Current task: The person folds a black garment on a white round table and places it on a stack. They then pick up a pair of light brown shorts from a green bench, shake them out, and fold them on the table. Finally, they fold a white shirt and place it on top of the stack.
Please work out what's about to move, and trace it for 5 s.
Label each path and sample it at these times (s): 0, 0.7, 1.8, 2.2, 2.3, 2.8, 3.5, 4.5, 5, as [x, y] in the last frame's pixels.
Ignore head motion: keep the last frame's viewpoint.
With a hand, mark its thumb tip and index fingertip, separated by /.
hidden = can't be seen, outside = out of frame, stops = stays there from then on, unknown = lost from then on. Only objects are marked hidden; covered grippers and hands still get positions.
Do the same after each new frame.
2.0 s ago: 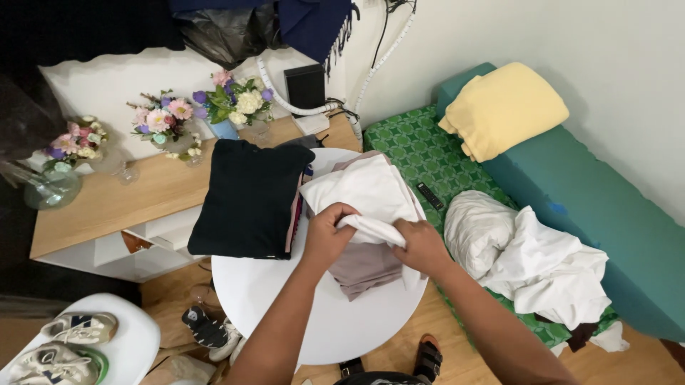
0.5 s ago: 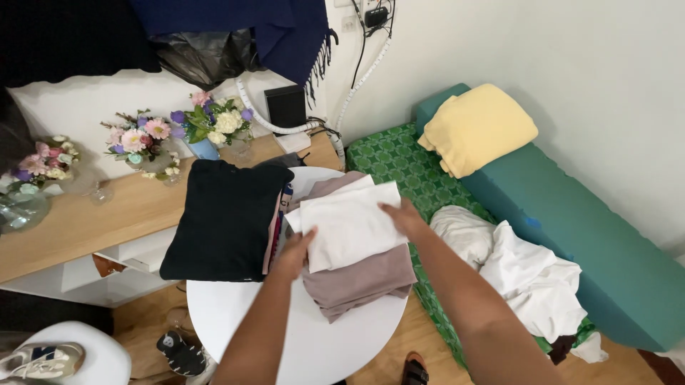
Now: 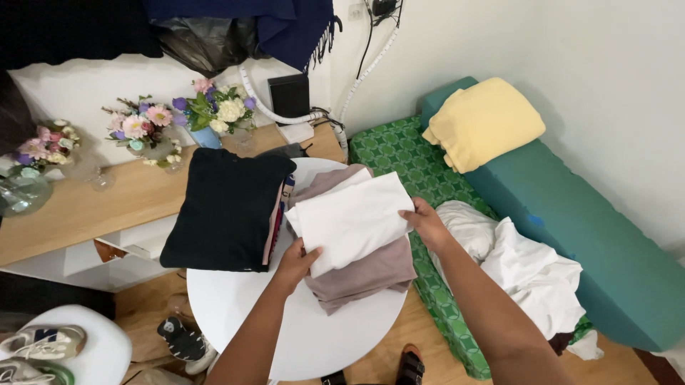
white cloth: [353, 221] [344, 203] [351, 172] [350, 232] [351, 231] [357, 226] [343, 227] [353, 233] [353, 233]
left hand: [322, 245]/[317, 238] [308, 232]/[303, 225] [309, 191]/[303, 170] [301, 195]/[281, 184] [309, 210]/[288, 204] [321, 217]/[312, 208] [349, 229]/[343, 204] [360, 234]/[359, 211] [466, 256]/[479, 242]
right hand: [400, 211]/[399, 205] [392, 187]/[391, 180] [407, 182]/[406, 174] [362, 274]/[355, 271] [367, 262]/[353, 265] [370, 254]/[361, 254] [344, 243]/[347, 213] [391, 248]/[398, 225] [521, 273]/[528, 263]

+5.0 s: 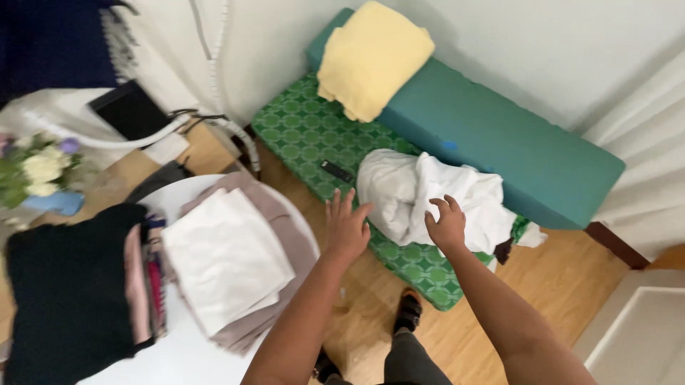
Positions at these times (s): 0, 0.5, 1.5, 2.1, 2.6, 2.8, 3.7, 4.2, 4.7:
white cloth: [444, 190] [444, 190] [442, 178] [409, 195] [347, 228] [326, 217] [336, 268] [368, 231] [412, 209]
left hand: [364, 226]/[370, 208] [445, 216]/[450, 198] [451, 192]/[434, 194] [397, 195]/[404, 181] [319, 236]/[320, 217] [225, 243]/[216, 226] [321, 238]/[337, 234] [292, 201]/[310, 201] [355, 209]/[342, 187]
right hand: [427, 216]/[432, 203] [483, 206]/[494, 194] [456, 193]/[455, 187] [426, 206]/[426, 190] [369, 222]/[369, 193] [391, 214]/[391, 194] [331, 259]/[326, 229] [420, 212]/[421, 194] [492, 131]/[481, 130]

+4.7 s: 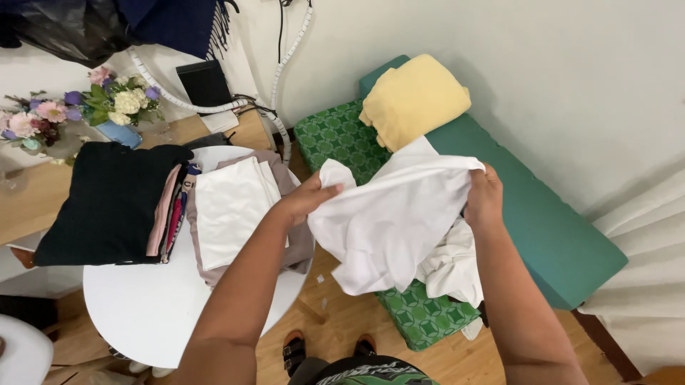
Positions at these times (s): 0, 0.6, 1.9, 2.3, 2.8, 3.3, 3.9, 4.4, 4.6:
white cloth: [394, 219] [383, 201] [370, 237] [389, 224] [373, 240] [396, 206] [367, 217] [401, 228] [393, 228]
left hand: [342, 194]/[339, 177] [313, 143]/[317, 154] [355, 198]/[383, 211] [407, 212]/[397, 181] [355, 222]/[359, 191] [319, 201]/[312, 185] [324, 192]/[327, 176] [297, 196]/[296, 187] [290, 186]/[291, 182]
right hand: [471, 166]/[462, 163] [445, 208]/[443, 204] [365, 231]/[367, 215] [419, 221]/[419, 216] [421, 224]/[431, 219] [492, 152]/[510, 155] [411, 234]/[418, 225] [490, 172]/[489, 149] [439, 211]/[445, 207]

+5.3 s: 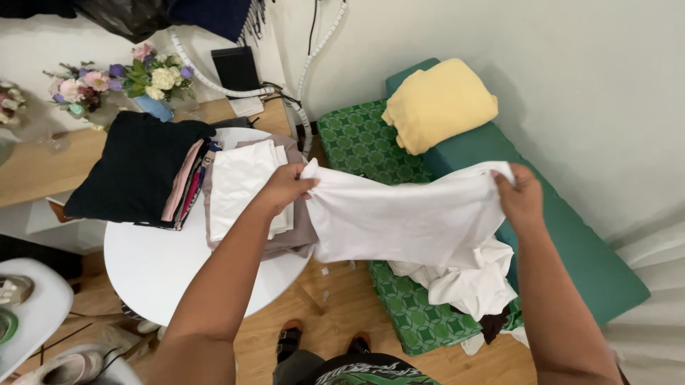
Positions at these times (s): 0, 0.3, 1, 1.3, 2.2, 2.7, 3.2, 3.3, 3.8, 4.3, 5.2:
white cloth: [405, 216] [402, 194] [330, 149] [282, 179] [258, 188] [217, 197] [211, 215] [209, 211] [242, 203] [224, 179] [225, 153]
left hand: [317, 178]/[317, 176] [279, 165]/[273, 177] [191, 123]/[160, 75] [144, 129]/[132, 104] [126, 154]/[119, 160] [52, 117]/[43, 111] [231, 121]/[223, 105] [219, 130]/[212, 112] [236, 222]/[242, 203] [167, 152]/[161, 136] [188, 206]/[192, 185]
right hand: [493, 175]/[493, 168] [531, 141]/[532, 145] [503, 132]/[502, 128] [454, 137]/[453, 143] [412, 170]/[412, 171] [437, 191]/[434, 179] [243, 119]/[246, 118] [238, 124]/[242, 122] [272, 117]/[276, 116] [340, 107]/[348, 106] [319, 179]/[310, 164]

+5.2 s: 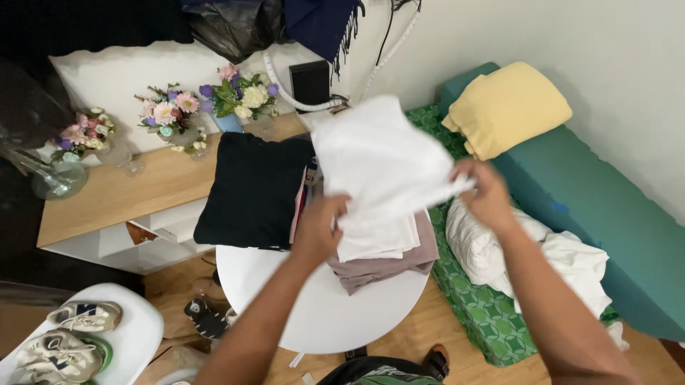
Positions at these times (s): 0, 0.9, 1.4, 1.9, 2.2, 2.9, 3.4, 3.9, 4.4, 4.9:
white cloth: [380, 171] [379, 218] [378, 218] [382, 206] stops
white cloth: [573, 273] [573, 273] [573, 273] [573, 273] [573, 273] [573, 273] [571, 284] [600, 220] [595, 228] [555, 257]
left hand: [338, 226]/[348, 205] [391, 200]/[387, 176] [385, 205]/[376, 180] [414, 202]/[422, 187] [470, 225]/[484, 214] [561, 253]/[576, 245] [570, 253]/[584, 249] [586, 246]/[576, 221] [597, 218]/[584, 213] [605, 230]/[596, 217]
right hand: [463, 193]/[460, 179] [381, 225]/[394, 197] [376, 253]/[394, 217] [453, 238]/[452, 231] [554, 251]/[553, 248] [601, 264]/[596, 266] [588, 270]/[585, 268] [597, 230]/[590, 216] [622, 238]/[628, 222] [569, 248]/[575, 234]

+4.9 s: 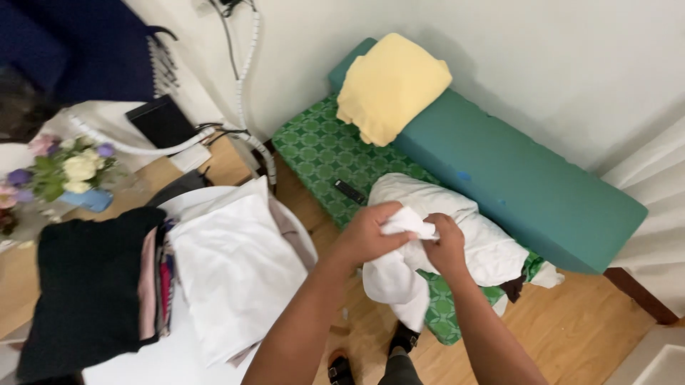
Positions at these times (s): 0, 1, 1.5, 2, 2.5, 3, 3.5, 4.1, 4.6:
white cloth: [398, 262] [412, 256] [461, 247] [476, 192] [411, 256] [411, 238] [407, 250] [436, 258] [459, 246]
left hand: [412, 238]/[406, 223] [267, 198]/[262, 193] [372, 216]/[372, 204] [349, 188]/[387, 193] [427, 239]/[415, 196] [376, 231]/[358, 183] [340, 240]/[338, 210] [321, 246]/[320, 234] [335, 249]/[333, 229]
right hand: [427, 234]/[427, 220] [582, 193]/[587, 193] [558, 208]/[554, 212] [680, 141]/[617, 120] [440, 265]/[424, 244] [489, 193]/[483, 189] [511, 225]/[505, 210] [554, 214]/[552, 206] [615, 164]/[624, 162]

